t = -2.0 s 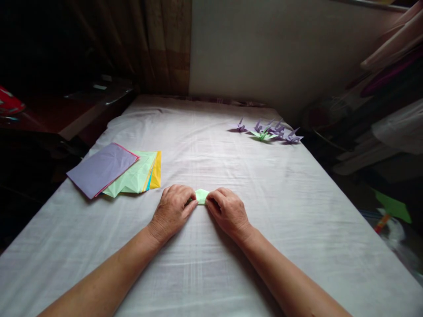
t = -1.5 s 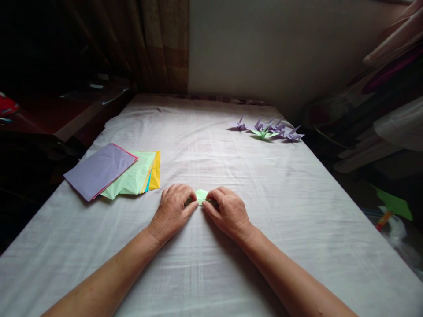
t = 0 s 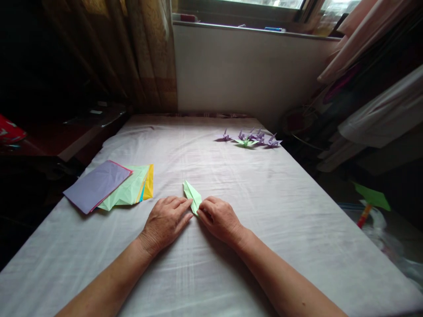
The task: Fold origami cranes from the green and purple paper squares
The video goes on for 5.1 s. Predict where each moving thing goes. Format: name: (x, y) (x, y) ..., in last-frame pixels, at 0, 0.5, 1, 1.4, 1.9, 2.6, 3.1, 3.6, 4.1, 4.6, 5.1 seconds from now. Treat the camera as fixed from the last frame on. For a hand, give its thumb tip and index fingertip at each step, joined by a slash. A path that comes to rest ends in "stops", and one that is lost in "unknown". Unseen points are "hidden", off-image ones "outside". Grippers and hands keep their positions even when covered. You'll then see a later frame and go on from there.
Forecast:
left hand: (190, 214)/(194, 202) (198, 215)/(193, 198) (191, 206)/(200, 198) (190, 207)/(196, 206) (193, 204)/(193, 205) (191, 202)/(191, 203) (192, 202)/(193, 204) (190, 203)/(191, 202) (190, 202)/(192, 200) (190, 201)/(192, 199) (192, 204)/(195, 202)
right hand: (199, 210)/(201, 215) (210, 205)/(200, 199) (203, 205)/(198, 200) (201, 204)/(198, 204) (200, 203)/(198, 204) (202, 198)/(202, 202) (200, 201)/(200, 203) (202, 199)/(202, 202) (202, 198)/(202, 198) (202, 199)/(202, 199) (206, 198)/(202, 200)

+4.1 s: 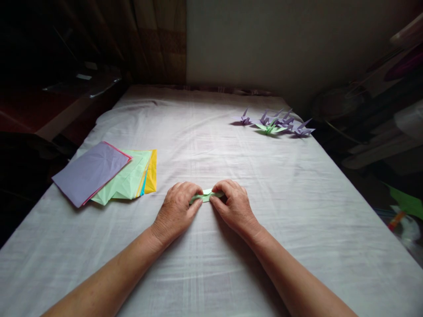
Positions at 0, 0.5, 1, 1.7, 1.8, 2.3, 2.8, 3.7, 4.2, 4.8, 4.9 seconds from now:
light green folded origami paper: (206, 195) (207, 195) (207, 195) (207, 194) (206, 193) (204, 194) (205, 195) (205, 196) (205, 199) (192, 179) (194, 179)
left hand: (199, 199)/(201, 198) (199, 198)/(201, 196) (202, 203)/(205, 200) (204, 200)/(204, 197) (203, 197)/(203, 197) (200, 195)/(202, 192) (199, 195)/(202, 191) (201, 196)/(200, 197) (203, 198)/(203, 199) (189, 183)/(189, 182) (192, 185)/(192, 183)
right hand: (213, 196)/(213, 195) (213, 197)/(214, 197) (218, 196)/(213, 199) (211, 195)/(209, 197) (211, 193)/(209, 194) (209, 192)/(205, 190) (210, 193)/(208, 186) (213, 191)/(210, 197) (206, 196)/(205, 194) (228, 184)/(222, 187) (211, 195)/(205, 195)

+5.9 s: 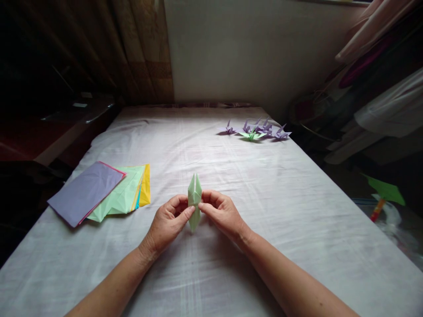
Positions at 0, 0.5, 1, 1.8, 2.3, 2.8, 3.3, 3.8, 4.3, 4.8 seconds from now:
light green folded origami paper: (194, 202) (196, 207) (201, 203) (191, 207) (193, 205) (190, 209) (192, 204) (190, 208) (192, 209) (194, 207)
left hand: (197, 208)/(197, 202) (199, 210)/(200, 206) (194, 207)/(196, 201) (183, 210)/(182, 203) (185, 231)/(194, 215) (178, 245)/(186, 226) (178, 244)/(184, 226) (179, 230)/(181, 230) (187, 220)/(192, 212) (191, 217)/(198, 207)
right hand: (197, 203)/(194, 200) (199, 205)/(199, 205) (204, 202)/(207, 209) (193, 226)/(191, 202) (192, 233)/(187, 206) (200, 215)/(197, 194) (183, 242)/(178, 213) (204, 212)/(201, 193) (200, 210)/(191, 199) (204, 213)/(192, 206)

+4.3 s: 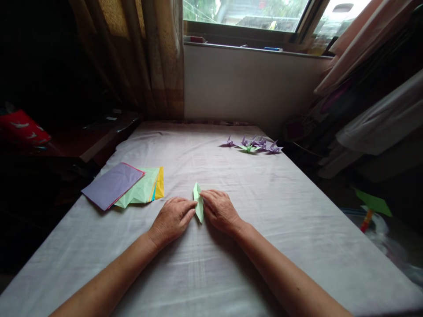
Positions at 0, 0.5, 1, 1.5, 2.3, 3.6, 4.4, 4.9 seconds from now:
left hand: (194, 210)/(199, 205) (198, 209)/(203, 202) (198, 204)/(199, 202) (196, 196)/(195, 199) (196, 195)/(194, 199) (196, 197)/(195, 194) stops
right hand: (205, 204)/(198, 195) (208, 207)/(199, 201) (203, 199)/(199, 199) (203, 195)/(202, 198) (202, 194)/(202, 195) (199, 196)/(200, 197) (202, 197)/(203, 196) (204, 198)/(198, 195)

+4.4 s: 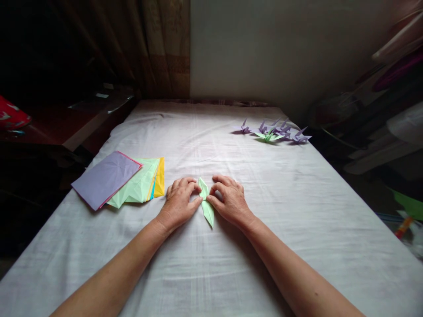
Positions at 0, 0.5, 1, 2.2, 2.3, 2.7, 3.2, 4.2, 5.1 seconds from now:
light green folded origami paper: (206, 202) (205, 202) (205, 204) (204, 205) (204, 206) (211, 208) (210, 207) (209, 193) (209, 192)
left hand: (199, 198)/(200, 194) (201, 197)/(201, 193) (204, 198)/(201, 193) (203, 197)/(204, 199) (202, 199)/(204, 200) (199, 204)/(210, 203) (203, 206)/(210, 201) (206, 199)/(206, 200) (206, 198)/(205, 192)
right hand: (209, 196)/(210, 195) (212, 198)/(204, 194) (210, 198)/(203, 189) (208, 193)/(209, 178) (210, 191)/(212, 178) (213, 189)/(211, 176) (222, 206)/(208, 199) (214, 197)/(213, 203) (213, 196)/(215, 202)

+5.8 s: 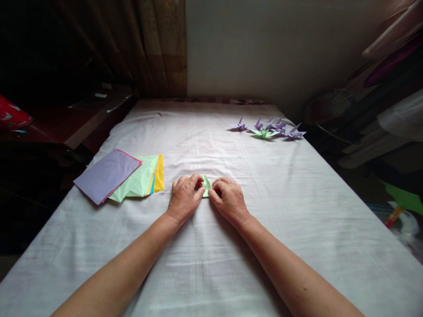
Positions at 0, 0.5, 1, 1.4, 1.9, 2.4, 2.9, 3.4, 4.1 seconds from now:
right hand: (211, 189)/(212, 194) (211, 189)/(209, 185) (210, 189)/(209, 185) (210, 190)/(207, 186) (208, 191)/(207, 186) (211, 193)/(209, 185) (210, 195)/(207, 189) stops

